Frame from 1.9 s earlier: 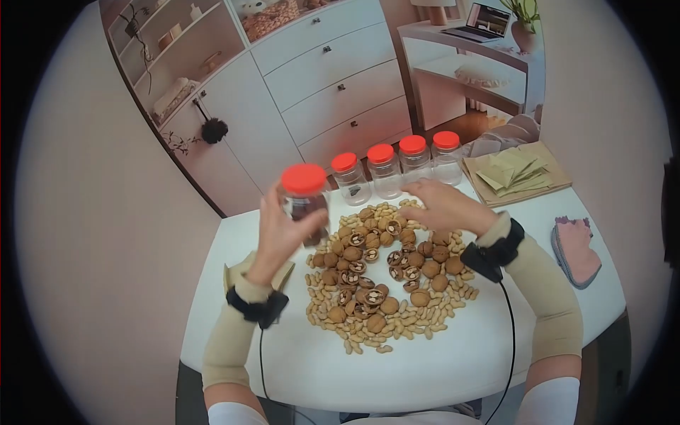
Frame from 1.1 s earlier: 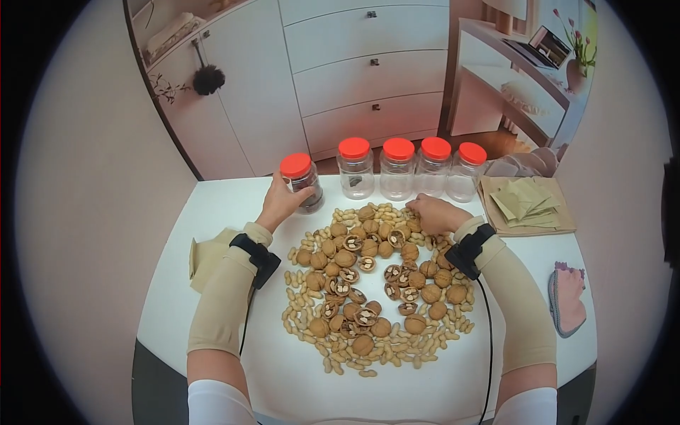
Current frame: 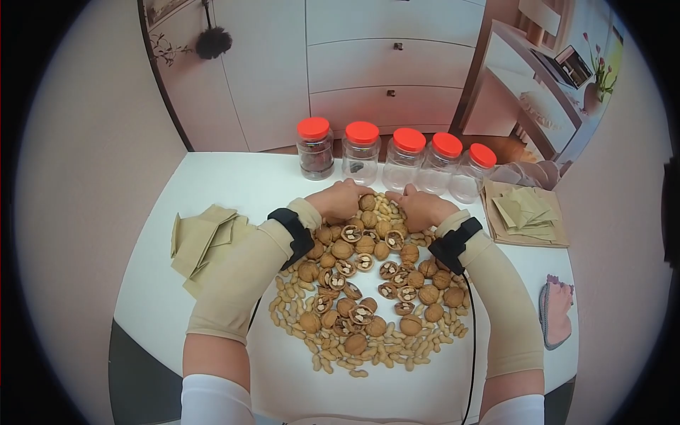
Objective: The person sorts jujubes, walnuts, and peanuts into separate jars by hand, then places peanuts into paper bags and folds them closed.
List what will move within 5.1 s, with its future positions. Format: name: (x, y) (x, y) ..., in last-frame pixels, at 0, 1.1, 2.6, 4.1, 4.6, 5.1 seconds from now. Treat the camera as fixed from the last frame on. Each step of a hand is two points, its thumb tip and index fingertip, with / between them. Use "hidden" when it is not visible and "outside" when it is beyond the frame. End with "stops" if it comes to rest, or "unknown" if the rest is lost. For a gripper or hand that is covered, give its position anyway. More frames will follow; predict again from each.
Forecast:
clear plastic jar: (360, 158) (360, 158) (361, 158) (313, 419) (321, 387) (312, 379)
red jar lid: (361, 132) (361, 132) (364, 132) outside (501, 279) (492, 288)
pile of walnuts and peanuts: (372, 282) (365, 293) (369, 287) stops
left hand: (349, 206)/(371, 191) (311, 237)/(333, 222) (377, 166)/(337, 137) outside/(344, 379) (317, 420)/(322, 355) (310, 407)/(307, 346)
right hand: (414, 224)/(389, 194) (396, 224)/(381, 217) (482, 240)/(473, 220) outside/(349, 418) (486, 285)/(488, 250) (472, 283)/(469, 261)

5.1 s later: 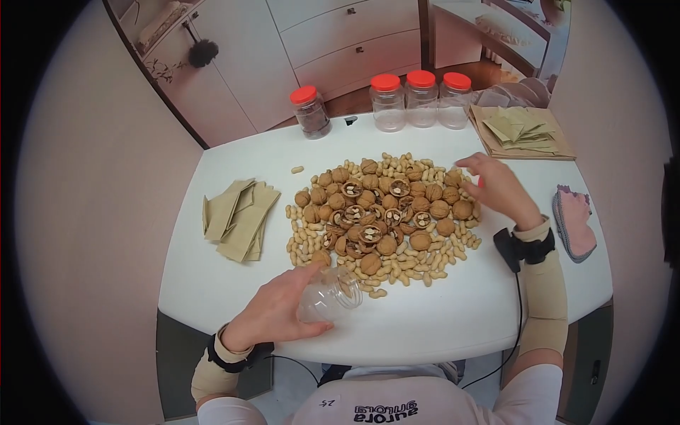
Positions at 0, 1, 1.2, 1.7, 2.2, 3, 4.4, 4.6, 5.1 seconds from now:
clear plastic jar: (328, 296) (314, 287) (313, 287) (310, 288) (307, 285) stops
cracked walnut half: hidden hidden hidden (326, 263) (292, 298) stops
left hand: (329, 326)/(320, 262) (318, 318)/(298, 252) unknown
right hand: (469, 189)/(461, 169) (375, 244)/(365, 228) (377, 243)/(364, 229) (342, 270)/(322, 250) (351, 248)/(344, 239) (338, 231)/(328, 223) (345, 245)/(337, 234) stops

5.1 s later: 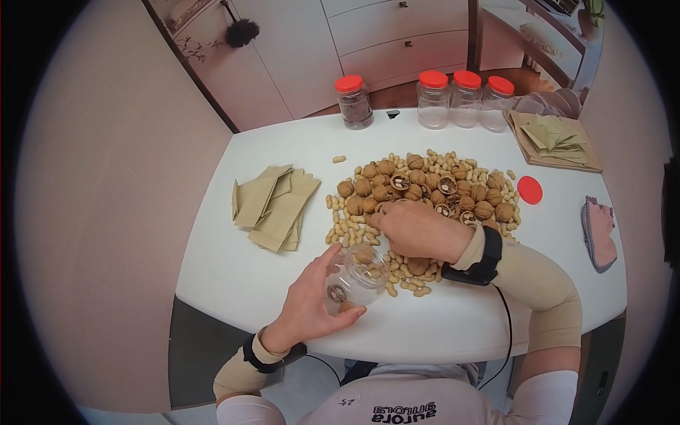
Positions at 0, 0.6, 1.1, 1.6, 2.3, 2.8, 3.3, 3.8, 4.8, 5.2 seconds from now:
handful of cracked walnuts: (380, 212) (366, 248) (344, 297) (343, 296) (342, 295) (342, 294) hidden hidden hidden hidden
handful of cracked walnuts: hidden hidden hidden hidden hidden (385, 209) (358, 259) (343, 291) hidden hidden
handful of cracked walnuts: hidden hidden hidden hidden hidden hidden hidden hidden (349, 254) (339, 290)
right hand: (395, 235)/(386, 227) (371, 259)/(362, 246) (395, 197)/(383, 180) (402, 195)/(387, 184) (393, 220)/(380, 211) (390, 211)/(380, 207) (366, 264)/(342, 247) (378, 226)/(368, 222) (359, 267)/(335, 247) (377, 202)/(362, 190)

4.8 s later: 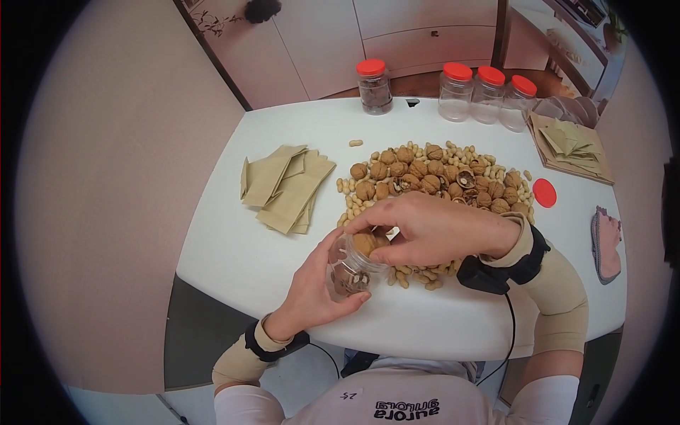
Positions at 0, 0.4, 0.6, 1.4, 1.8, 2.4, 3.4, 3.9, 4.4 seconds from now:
handful of cracked walnuts: (369, 241) (352, 278) hidden hidden hidden hidden hidden hidden hidden
handful of cracked walnuts: hidden hidden hidden (387, 199) (386, 192) (363, 249) hidden hidden hidden
right hand: (379, 256)/(353, 233) (399, 189)/(384, 175) (399, 178)/(388, 166) (393, 198)/(385, 190) (394, 207)/(383, 189) (402, 213)/(378, 203) (430, 206)/(421, 201) (447, 168)/(446, 157) (450, 184)/(447, 171)

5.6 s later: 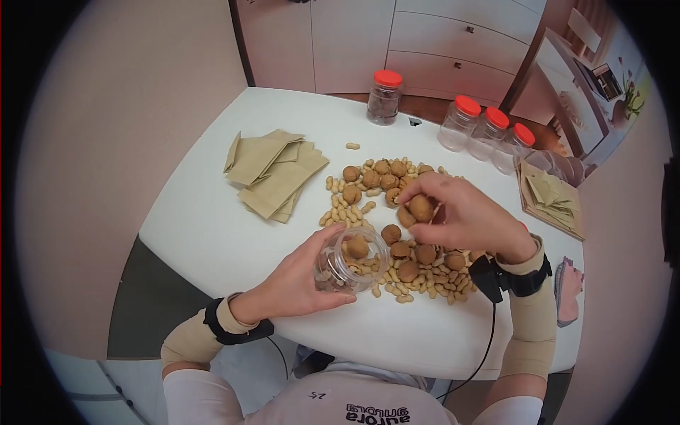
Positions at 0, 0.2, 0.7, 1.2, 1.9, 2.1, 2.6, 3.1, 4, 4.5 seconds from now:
handful of cracked walnuts: (421, 208) (366, 245) hidden hidden hidden hidden hidden hidden hidden hidden
cracked walnut half: hidden hidden (441, 230) (448, 232) (364, 245) (354, 267) hidden hidden hidden hidden
handful of cracked walnuts: hidden hidden hidden hidden hidden hidden (446, 244) (450, 238) (448, 240) (431, 251)
right hand: (416, 231)/(407, 201) (382, 254)/(364, 221) (463, 239)/(453, 223) (464, 244)/(450, 232) (388, 254)/(367, 240) (396, 249)/(378, 234) (444, 257)/(443, 240) (451, 246)/(443, 235) (446, 250)/(436, 237) (436, 258)/(420, 245)

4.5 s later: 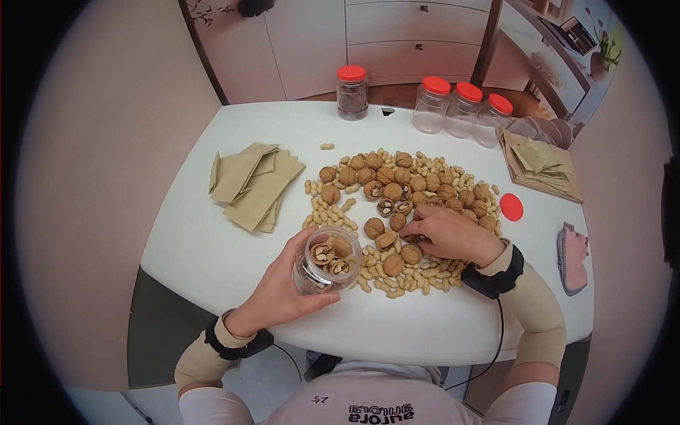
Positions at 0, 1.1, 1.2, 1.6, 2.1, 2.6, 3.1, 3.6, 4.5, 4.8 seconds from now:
clear plastic jar: hidden (325, 264) (326, 264) (326, 264) (327, 264) (328, 264) (350, 260) hidden hidden hidden
handful of cracked walnuts: (416, 238) (337, 253) (337, 252) (337, 252) (337, 251) (338, 251) (360, 249) hidden hidden hidden
cracked walnut half: hidden (424, 214) (424, 214) (423, 210) (435, 202) (432, 189) (349, 265) hidden hidden hidden
right hand: (422, 245)/(404, 234) (415, 195)/(404, 179) (429, 205)/(420, 185) (429, 219)/(419, 198) (440, 207)/(432, 196) (435, 197)/(430, 184) (379, 232)/(364, 208) (444, 174)/(437, 165) (416, 199)/(414, 194) (410, 204)/(409, 202)

